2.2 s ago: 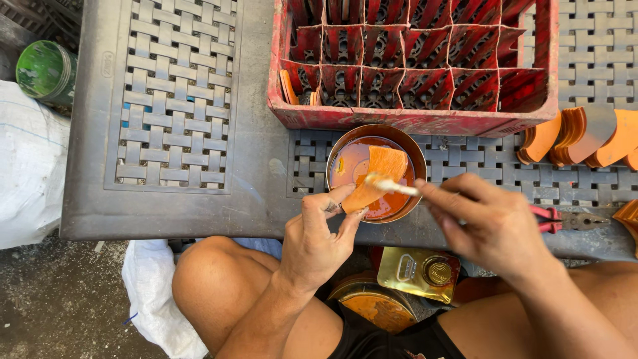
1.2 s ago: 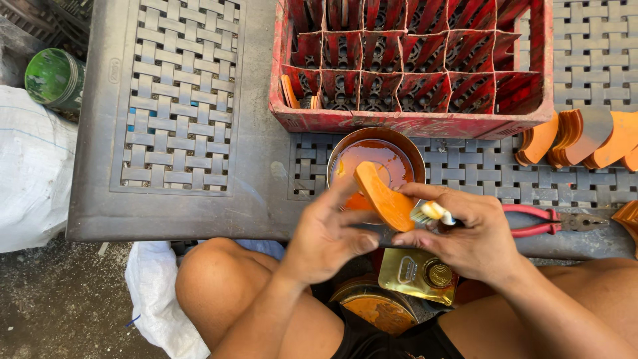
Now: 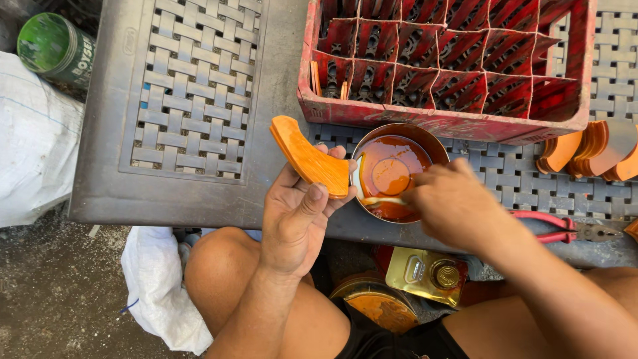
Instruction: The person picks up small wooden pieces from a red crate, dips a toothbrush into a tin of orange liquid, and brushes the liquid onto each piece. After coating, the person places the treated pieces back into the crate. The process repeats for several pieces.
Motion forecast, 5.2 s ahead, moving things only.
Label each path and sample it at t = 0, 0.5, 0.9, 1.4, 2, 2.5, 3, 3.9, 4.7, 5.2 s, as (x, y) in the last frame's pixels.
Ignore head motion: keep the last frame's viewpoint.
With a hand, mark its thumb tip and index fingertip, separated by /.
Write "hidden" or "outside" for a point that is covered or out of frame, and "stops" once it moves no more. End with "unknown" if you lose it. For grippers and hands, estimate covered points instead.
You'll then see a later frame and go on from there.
white and blue toothbrush: (401, 201) (415, 231) (513, 197) (427, 208) (451, 200) (445, 203) (455, 165) (434, 200) (438, 182) (499, 148)
curved orange wooden piece: (310, 162) (325, 164) (335, 165) (389, 203) (392, 210) (394, 223) (391, 222) (380, 192) (380, 192) (393, 196)
left hand: (320, 189)/(322, 152) (329, 189)/(336, 156) (335, 188)/(347, 158) (374, 225)/(401, 201) (376, 241)/(403, 210) (375, 252)/(405, 218) (370, 252)/(403, 217) (374, 215)/(367, 183) (377, 214)/(367, 183) (387, 221)/(379, 186)
right hand: (428, 203)/(410, 194) (424, 255)/(418, 232) (527, 208)/(496, 211) (449, 217)/(434, 192) (463, 211)/(451, 186) (459, 212)/(449, 187) (468, 191)/(460, 168) (457, 204)/(441, 179) (462, 203)/(441, 175) (468, 173)/(480, 133)

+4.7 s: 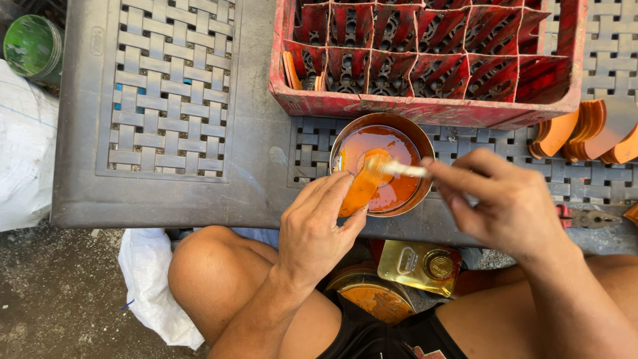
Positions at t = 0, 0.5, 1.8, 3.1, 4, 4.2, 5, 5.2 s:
white and blue toothbrush: (425, 173) (487, 135) (348, 38) (317, 75) (321, 67) (321, 64) (530, 49) outside
curved orange wooden piece: (364, 184) (375, 190) (308, 69) (308, 86) (306, 84) stops
left hand: (362, 207)/(349, 176) (371, 215)/(360, 180) (373, 226)/(354, 179) (378, 240)/(366, 199) (379, 241)/(366, 203) (379, 242)/(366, 203) (372, 245)/(360, 206) (372, 248)/(362, 214)
right hand: (450, 193)/(427, 165) (455, 161)/(467, 119) (334, 69)/(333, 52) (322, 95)/(320, 81) (320, 93)/(323, 81) (321, 93)/(322, 83) (472, 93)/(474, 73) (575, 121)/(578, 116)

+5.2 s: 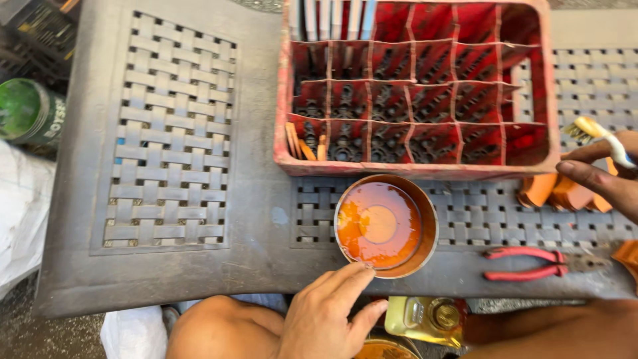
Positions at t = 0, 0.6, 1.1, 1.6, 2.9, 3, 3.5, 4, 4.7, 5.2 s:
white and blue toothbrush: (616, 148) (508, 208) (508, 209) (610, 293) (452, 236) (454, 239) (473, 238) (437, 229) (395, 224) (417, 226)
curved orange wooden piece: (539, 188) (535, 167) (535, 170) (472, 253) (406, 249) (415, 248) (425, 257) (373, 229) (299, 220) (310, 221)
left hand: (382, 308)/(369, 271) (393, 312)/(387, 278) (393, 311)/(387, 279) (431, 307)/(455, 295) (404, 269)/(393, 257) (409, 272)/(398, 257) (409, 294)/(402, 274) (363, 273)/(355, 257) (302, 268)/(292, 251) (313, 267)/(303, 249)
right hand: (553, 168)/(555, 163) (543, 210)/(517, 195) (548, 213)/(523, 196) (510, 282)/(514, 251) (417, 257)/(413, 222) (411, 263)/(413, 218) (429, 265)/(417, 213) (428, 253)/(435, 211) (409, 229)/(387, 218) (450, 254)/(416, 223)

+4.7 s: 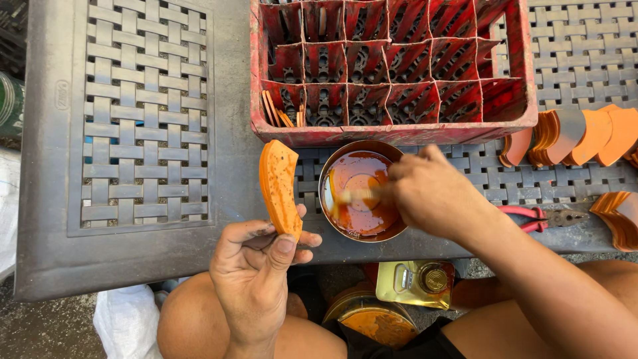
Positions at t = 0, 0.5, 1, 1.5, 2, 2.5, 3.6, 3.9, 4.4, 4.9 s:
white and blue toothbrush: (381, 193) (401, 191) (390, 266) (430, 193) (421, 182) (431, 183) (428, 179) (425, 190) (421, 224) (415, 209)
curved orange wooden piece: (280, 189) (292, 190) (301, 182) (354, 196) (362, 208) (363, 209) (345, 205) (351, 203) (365, 198) (357, 209)
left hand: (287, 237)/(276, 221) (298, 235)/(287, 219) (307, 226)/(295, 207) (340, 231)/(347, 201) (344, 243)/(354, 214) (347, 247)/(355, 216) (339, 246)/(342, 212) (342, 244)/(342, 211) (348, 239)/(352, 206) (347, 248)/(346, 209)
right hand: (395, 197)/(373, 189) (434, 216)/(399, 189) (409, 265)/(391, 255) (446, 210)/(441, 188) (433, 199)/(426, 179) (443, 199)/(435, 178) (428, 202)/(428, 179) (431, 208)/(427, 188) (434, 227)/(425, 205) (426, 219)/(420, 198)

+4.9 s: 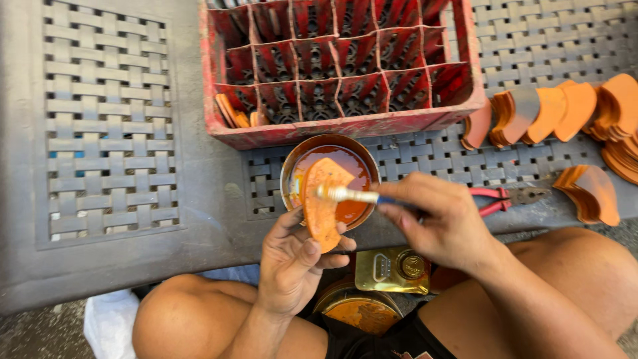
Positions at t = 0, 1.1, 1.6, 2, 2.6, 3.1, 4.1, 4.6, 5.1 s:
white and blue toothbrush: (377, 197) (390, 167) (380, 187) (375, 191) (415, 150) (391, 169) (396, 235) (429, 217) (406, 196)
curved orange wooden piece: (323, 202) (341, 170) (340, 163) (339, 161) (353, 178) (344, 169) (357, 211) (344, 190) (346, 195)
left hand: (315, 241)/(313, 203) (315, 203)/(311, 201) (322, 202)/(309, 208) (321, 201)/(308, 207) (312, 215)/(310, 220) (320, 206)/(310, 211) (319, 232)/(316, 223) (350, 227)/(354, 177) (332, 220)/(361, 193)
right hand: (389, 207)/(380, 186) (412, 187)/(395, 164) (406, 199)/(386, 169) (410, 203)/(384, 175) (434, 168)/(415, 143) (411, 187)/(395, 163) (398, 232)/(404, 216) (364, 232)/(398, 214) (413, 203)/(407, 191)

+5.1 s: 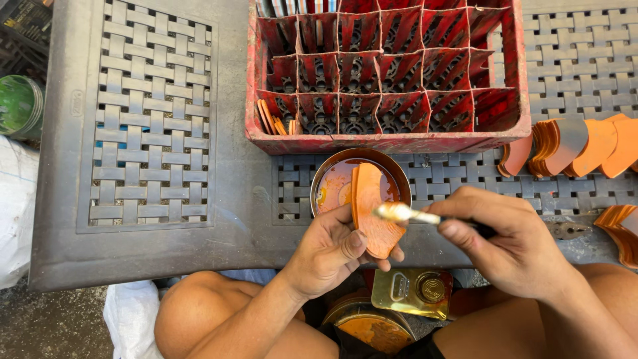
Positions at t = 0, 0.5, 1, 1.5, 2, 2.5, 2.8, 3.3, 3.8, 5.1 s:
white and blue toothbrush: (436, 218) (427, 226) (444, 190) (469, 168) (412, 203) (418, 202) (425, 199) (438, 178) (493, 175) (372, 62)
curved orange wooden piece: (374, 211) (381, 229) (380, 230) (376, 228) (360, 199) (365, 202) (367, 203) (363, 201) (378, 214) (321, 111)
left hand: (359, 236)/(389, 210) (359, 254)/(394, 229) (360, 259)/(394, 234) (363, 256)/(392, 229) (361, 219)/(349, 188) (365, 224)/(354, 190) (362, 225)/(355, 191) (361, 222)/(351, 190) (375, 235)/(365, 198) (390, 282)/(386, 239)
right hand: (443, 226)/(436, 213) (442, 231)/(430, 211) (454, 204)/(450, 183) (470, 177)/(474, 155) (421, 213)/(419, 196) (426, 213)/(423, 192) (436, 210)/(432, 188) (439, 192)/(439, 171) (444, 197)/(455, 150) (332, 109)/(336, 91)

